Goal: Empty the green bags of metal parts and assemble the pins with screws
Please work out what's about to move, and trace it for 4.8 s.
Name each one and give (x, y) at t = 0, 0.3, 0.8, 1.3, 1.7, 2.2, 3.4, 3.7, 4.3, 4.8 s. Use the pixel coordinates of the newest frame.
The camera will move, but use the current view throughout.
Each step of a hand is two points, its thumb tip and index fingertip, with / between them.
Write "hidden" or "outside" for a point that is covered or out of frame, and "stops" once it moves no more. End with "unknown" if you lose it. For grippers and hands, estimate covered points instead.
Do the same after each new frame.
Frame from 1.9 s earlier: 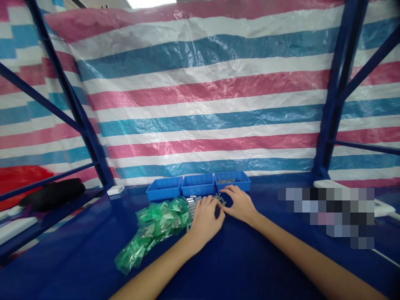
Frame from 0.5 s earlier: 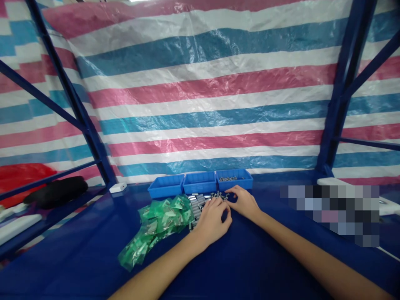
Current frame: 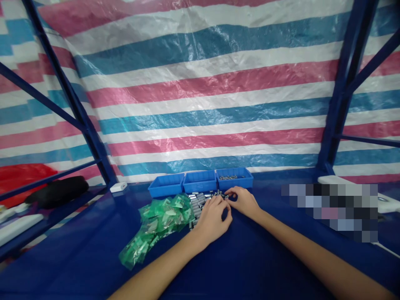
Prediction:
left hand: (228, 211)/(231, 213) (228, 211)/(231, 214) (229, 212)/(231, 214) (228, 212)/(229, 213) (224, 209)/(226, 209) (218, 194)/(218, 203) stops
right hand: (228, 199)/(225, 195) (228, 200)/(225, 195) (229, 197)/(225, 194) (228, 196)/(225, 193) (227, 195)/(225, 192) (220, 193)/(218, 189) (219, 204)/(216, 194) (219, 201)/(216, 194) (220, 196)/(215, 192) (220, 197)/(215, 192)

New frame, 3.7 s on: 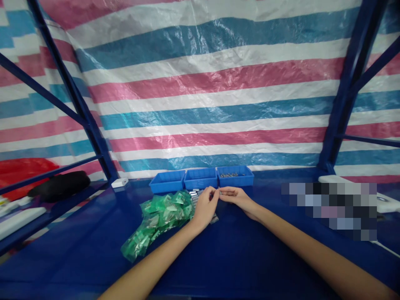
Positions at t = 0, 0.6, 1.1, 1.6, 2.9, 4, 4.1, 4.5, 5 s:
small metal pin with screw: (219, 191) (219, 189) (219, 189) (219, 190) (219, 190) (219, 189) (220, 190) (230, 182) (237, 179)
left hand: (218, 190)/(218, 198) (219, 189)/(219, 198) (219, 190)/(218, 200) (220, 191)/(218, 201) (219, 190)/(219, 199) (219, 190)/(221, 201) (221, 192)/(222, 202) (225, 203)/(227, 197) (220, 203)/(223, 198)
right hand: (220, 197)/(217, 191) (221, 193)/(216, 189) (221, 194)/(216, 189) (221, 192)/(217, 188) (221, 195)/(217, 190) (222, 191)/(218, 190) (222, 190)/(218, 190) (232, 180)/(228, 181) (235, 178)/(236, 184)

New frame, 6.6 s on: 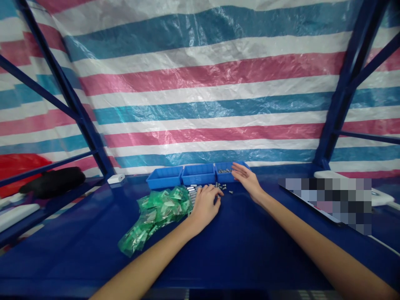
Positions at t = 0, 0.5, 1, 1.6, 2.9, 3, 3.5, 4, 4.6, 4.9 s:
small metal pin with screw: hidden (215, 184) (216, 182) (216, 182) (217, 181) (219, 179) (232, 171) (233, 174) (232, 177) hidden
left hand: (218, 197)/(224, 197) (214, 186)/(219, 184) (215, 184)/(219, 182) (218, 189)/(216, 180) (214, 185)/(214, 178) (214, 185)/(214, 178) (213, 186)/(214, 178) (214, 187)/(216, 179) stops
right hand: (231, 172)/(232, 165) (218, 186)/(214, 187) (219, 186)/(214, 181) (218, 187)/(215, 182) (221, 182)/(216, 181) (223, 179)/(218, 179) (233, 171)/(231, 173) (233, 175)/(232, 176) (231, 179)/(232, 177) (233, 175)/(234, 165)

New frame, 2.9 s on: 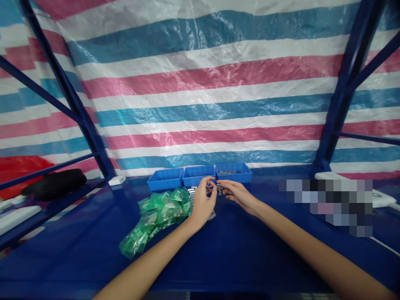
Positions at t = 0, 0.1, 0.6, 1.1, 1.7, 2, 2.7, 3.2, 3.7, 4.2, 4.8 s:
small metal pin with screw: (217, 182) (219, 181) (233, 173) (234, 176) (232, 178) hidden hidden hidden hidden hidden hidden
small metal pin with screw: (231, 191) (231, 191) (231, 191) (231, 191) (231, 191) (231, 191) (230, 191) (220, 188) (216, 185) stops
left hand: (215, 187)/(215, 180) (215, 187)/(215, 180) (214, 187)/(215, 180) (215, 188)/(216, 180) (214, 189)/(217, 181) (215, 190)/(218, 182) (216, 191)/(219, 184) (218, 189)/(218, 187) (216, 186)/(217, 194) stops
right hand: (221, 184)/(217, 182) (224, 181)/(219, 181) (234, 172)/(232, 174) (233, 176)/(233, 178) (232, 181)/(232, 179) (233, 177)/(235, 166) (230, 194)/(228, 192) (225, 193)/(220, 187) (221, 192)/(214, 182) (220, 191)/(213, 182) (220, 188)/(215, 179)

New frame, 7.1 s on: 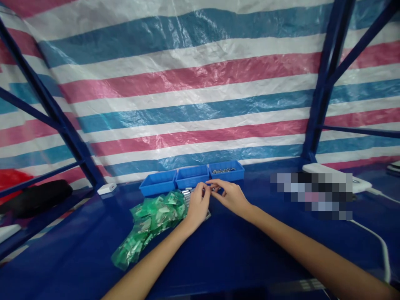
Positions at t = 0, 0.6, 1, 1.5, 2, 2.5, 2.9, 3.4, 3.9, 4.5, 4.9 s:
small metal pin with screw: (209, 186) (219, 179) (227, 175) hidden hidden hidden hidden hidden hidden hidden hidden
left hand: (209, 186)/(210, 194) (217, 192)/(218, 198) (245, 226)/(242, 227) (241, 219)/(236, 221) (262, 241)/(250, 241) (269, 215)/(268, 217) (235, 183)/(237, 196) (220, 178)/(226, 193) (222, 184)/(229, 193) (220, 180)/(223, 187) (219, 176)/(225, 187)
right hand: (212, 192)/(206, 184) (221, 182)/(218, 177) (227, 174)/(228, 178) (222, 168)/(222, 160) (220, 189)/(217, 186) (221, 187)/(218, 187) (221, 183)/(221, 182) (223, 184)/(220, 181) (222, 185)/(220, 182) (221, 185)/(219, 185) (221, 184)/(219, 185)

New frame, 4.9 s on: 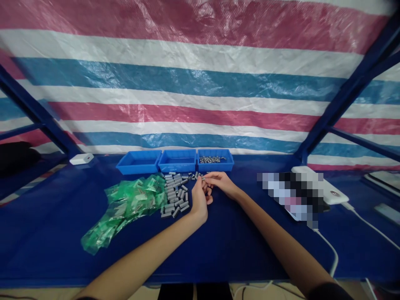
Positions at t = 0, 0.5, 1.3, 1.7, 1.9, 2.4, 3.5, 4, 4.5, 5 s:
small metal pin with screw: hidden hidden hidden hidden hidden (209, 173) (205, 175) (207, 174) (209, 172) (219, 162)
left hand: (203, 174)/(208, 184) (207, 174)/(208, 185) (246, 224)/(239, 222) (219, 185)/(220, 202) (210, 179)/(212, 189) (209, 175)/(206, 182) (206, 173)/(208, 182) (206, 174)/(205, 184) (208, 175)/(213, 183) (239, 213)/(233, 218)
right hand: (205, 180)/(202, 180) (207, 177)/(205, 175) (214, 171)/(213, 156) (210, 181)/(205, 177) (212, 180)/(207, 176) (211, 176)/(208, 173) (207, 178)/(206, 173) (208, 175)/(206, 175) (212, 173)/(208, 170) (221, 161)/(219, 162)

